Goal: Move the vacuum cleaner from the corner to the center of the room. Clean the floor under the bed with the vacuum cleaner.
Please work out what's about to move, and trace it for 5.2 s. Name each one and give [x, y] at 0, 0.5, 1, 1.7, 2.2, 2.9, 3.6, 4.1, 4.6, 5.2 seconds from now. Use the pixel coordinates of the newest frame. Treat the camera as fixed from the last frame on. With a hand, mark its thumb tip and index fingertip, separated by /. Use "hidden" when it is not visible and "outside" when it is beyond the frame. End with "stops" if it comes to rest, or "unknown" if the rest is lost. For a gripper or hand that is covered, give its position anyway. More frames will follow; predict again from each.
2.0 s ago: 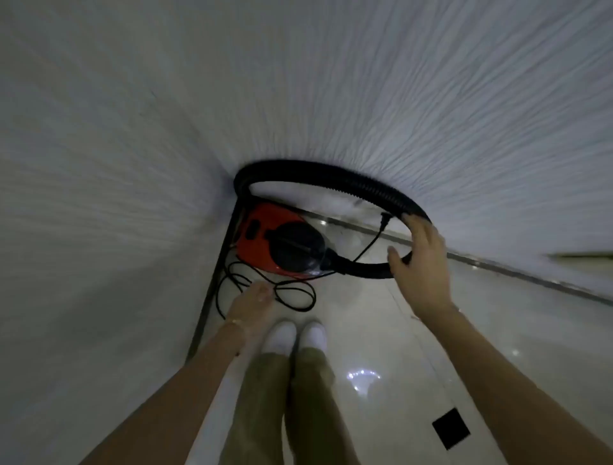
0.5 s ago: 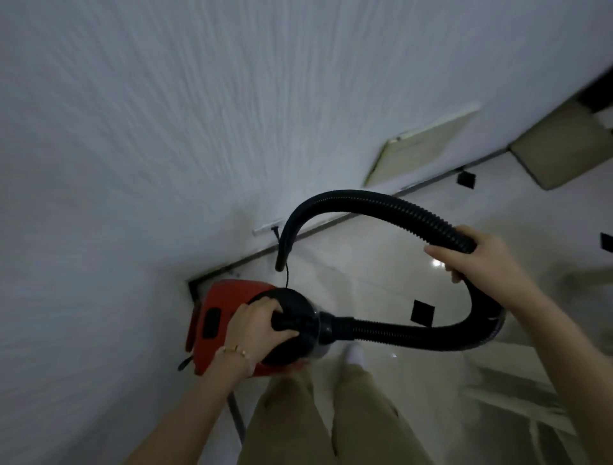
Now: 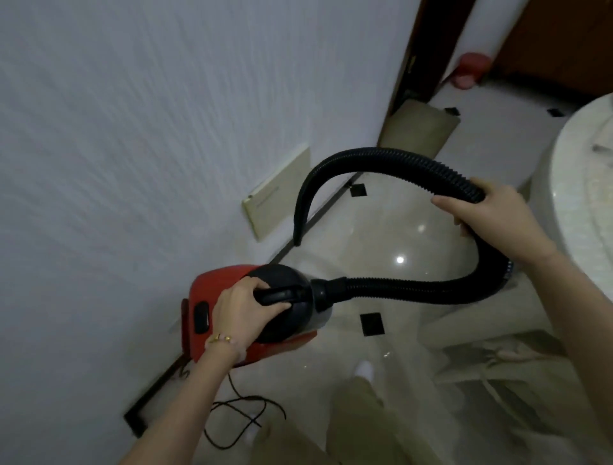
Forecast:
red and black canister vacuum cleaner: [251, 314] [369, 218] [401, 113] [476, 46] [516, 29] [538, 34] outside outside [598, 150] [570, 183]
black ribbed vacuum hose: [465, 190] [607, 88] [561, 30] outside outside outside outside outside outside outside
left hand: [289, 299]/[273, 288] [394, 190]/[375, 186] [425, 111]/[412, 110] [493, 43]/[483, 43] [531, 29]/[524, 27] [555, 32]/[544, 33] outside outside [611, 143]/[601, 146] [588, 181]/[584, 179]
right hand: [433, 195]/[443, 198] [571, 89]/[575, 97] [536, 38]/[542, 46] outside outside outside outside outside outside outside

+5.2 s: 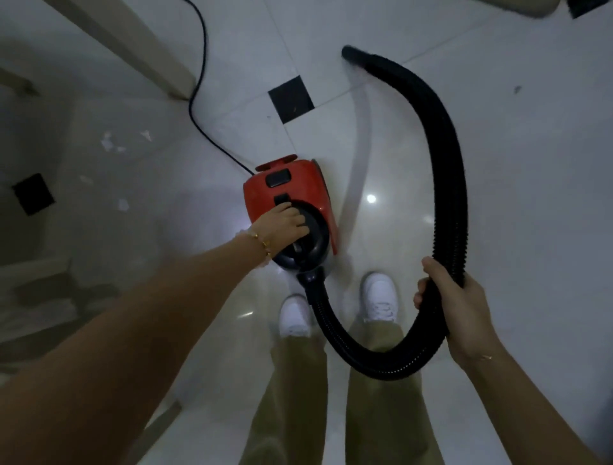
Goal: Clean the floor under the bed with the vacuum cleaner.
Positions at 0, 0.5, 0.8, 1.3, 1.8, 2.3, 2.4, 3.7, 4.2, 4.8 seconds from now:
black ribbed vacuum hose: [449, 259] [422, 227] [409, 215] [390, 224] [368, 255] [300, 288] [280, 296] [220, 320] [224, 293] [223, 281]
left hand: [287, 241]/[298, 237] [277, 193]/[272, 182] [302, 188]/[282, 167] [305, 199]/[289, 173] [337, 182]/[338, 185] [238, 182]/[241, 199] [233, 199]/[240, 214] [141, 293]/[168, 298] [149, 271]/[187, 274] [146, 280]/[186, 280]
right hand: [424, 258]/[427, 275] [399, 235]/[401, 244] [389, 234]/[393, 246] [374, 242]/[377, 260] [349, 281]/[358, 282] [291, 325]/[295, 308] [265, 326]/[265, 297] [220, 351]/[191, 333] [209, 317]/[208, 296] [200, 299]/[207, 284]

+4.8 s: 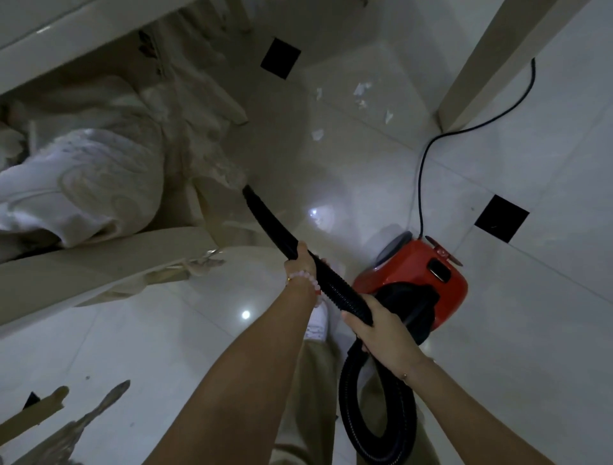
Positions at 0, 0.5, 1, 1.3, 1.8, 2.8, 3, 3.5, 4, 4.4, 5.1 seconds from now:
black ribbed vacuum hose: [351, 302] [345, 285] [335, 281] [317, 271] [307, 273] [346, 255] [347, 253] [330, 264] [329, 291] [338, 311] [353, 308]
left hand: [305, 233]/[315, 253] [305, 220]/[313, 236] [302, 218]/[305, 231] [288, 220]/[288, 227] [275, 204]/[270, 207] [342, 201]/[333, 195] [342, 198]/[335, 193] [307, 205]/[304, 213] [309, 233]/[299, 241] [332, 250]/[320, 255] [328, 245]/[323, 252]
right hand: [342, 311]/[345, 296] [334, 290]/[342, 280] [324, 287]/[332, 277] [301, 275]/[312, 266] [278, 251]/[291, 225] [331, 254]/[333, 234] [332, 250]/[335, 230] [313, 261]/[309, 243] [312, 293]/[308, 278] [327, 318]/[324, 297] [339, 308]/[336, 289]

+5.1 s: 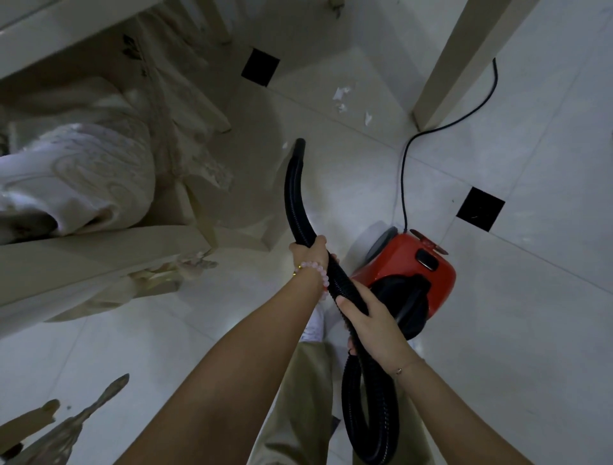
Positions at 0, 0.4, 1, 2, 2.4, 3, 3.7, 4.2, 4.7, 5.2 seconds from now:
black ribbed vacuum hose: [351, 297] [341, 298] [355, 282] [370, 270] [372, 271] [372, 294] [383, 288] [369, 263] [363, 259] [362, 254]
left hand: [321, 239]/[316, 246] [305, 245]/[299, 253] [341, 221]/[330, 226] [376, 217]/[361, 216] [376, 217]/[364, 218] [377, 236]/[358, 237] [388, 229]/[373, 229] [364, 208]/[351, 213] [348, 206]/[338, 215] [339, 202]/[333, 208]
right hand: [338, 295]/[333, 278] [330, 298]/[324, 282] [340, 278]/[341, 261] [366, 269]/[366, 252] [365, 267]/[365, 252] [367, 296]/[366, 278] [377, 287]/[376, 269] [362, 260]/[359, 244] [356, 255]/[352, 241] [356, 249]/[351, 237]

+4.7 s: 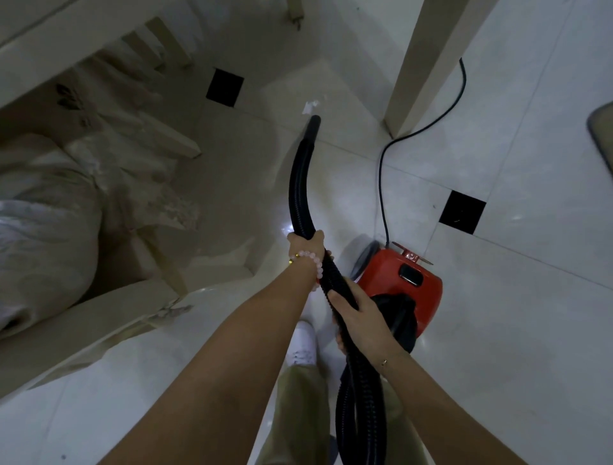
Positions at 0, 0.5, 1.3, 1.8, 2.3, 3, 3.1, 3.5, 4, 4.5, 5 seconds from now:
black ribbed vacuum hose: [340, 290] [339, 284] [345, 281] [341, 280] [342, 275] [345, 272] [346, 276] [345, 284] [339, 312] [337, 352] [335, 373]
left hand: [322, 233]/[313, 241] [312, 229]/[306, 235] [335, 225]/[327, 231] [314, 226]/[305, 231] [338, 215]/[326, 216] [326, 213]/[316, 218] [324, 216]/[312, 222] [320, 214]/[306, 217] [314, 241]/[304, 244] [321, 281]/[307, 274] [291, 274]/[284, 264]
right hand: [329, 292]/[325, 276] [330, 284]/[324, 271] [334, 280]/[332, 268] [332, 280]/[325, 266] [332, 273]/[330, 259] [336, 271]/[331, 256] [336, 275]/[332, 258] [334, 282]/[331, 263] [327, 309]/[325, 288] [328, 363]/[326, 344] [339, 412]/[338, 390]

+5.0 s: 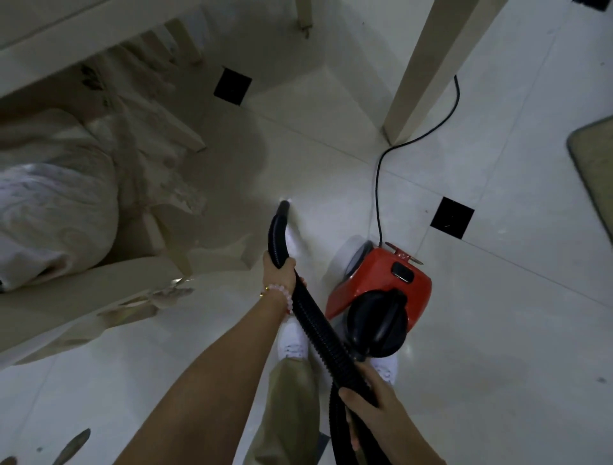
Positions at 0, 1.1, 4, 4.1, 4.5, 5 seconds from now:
black ribbed vacuum hose: [332, 355] [331, 258] [344, 162] [342, 172] [352, 178] [348, 179]
left hand: [292, 263]/[286, 253] [324, 209]/[316, 208] unknown
right hand: [336, 387]/[336, 367] [321, 263]/[322, 264] [332, 113]/[335, 101] [337, 115]/[338, 104] [351, 121]/[348, 111] [344, 121]/[339, 116]

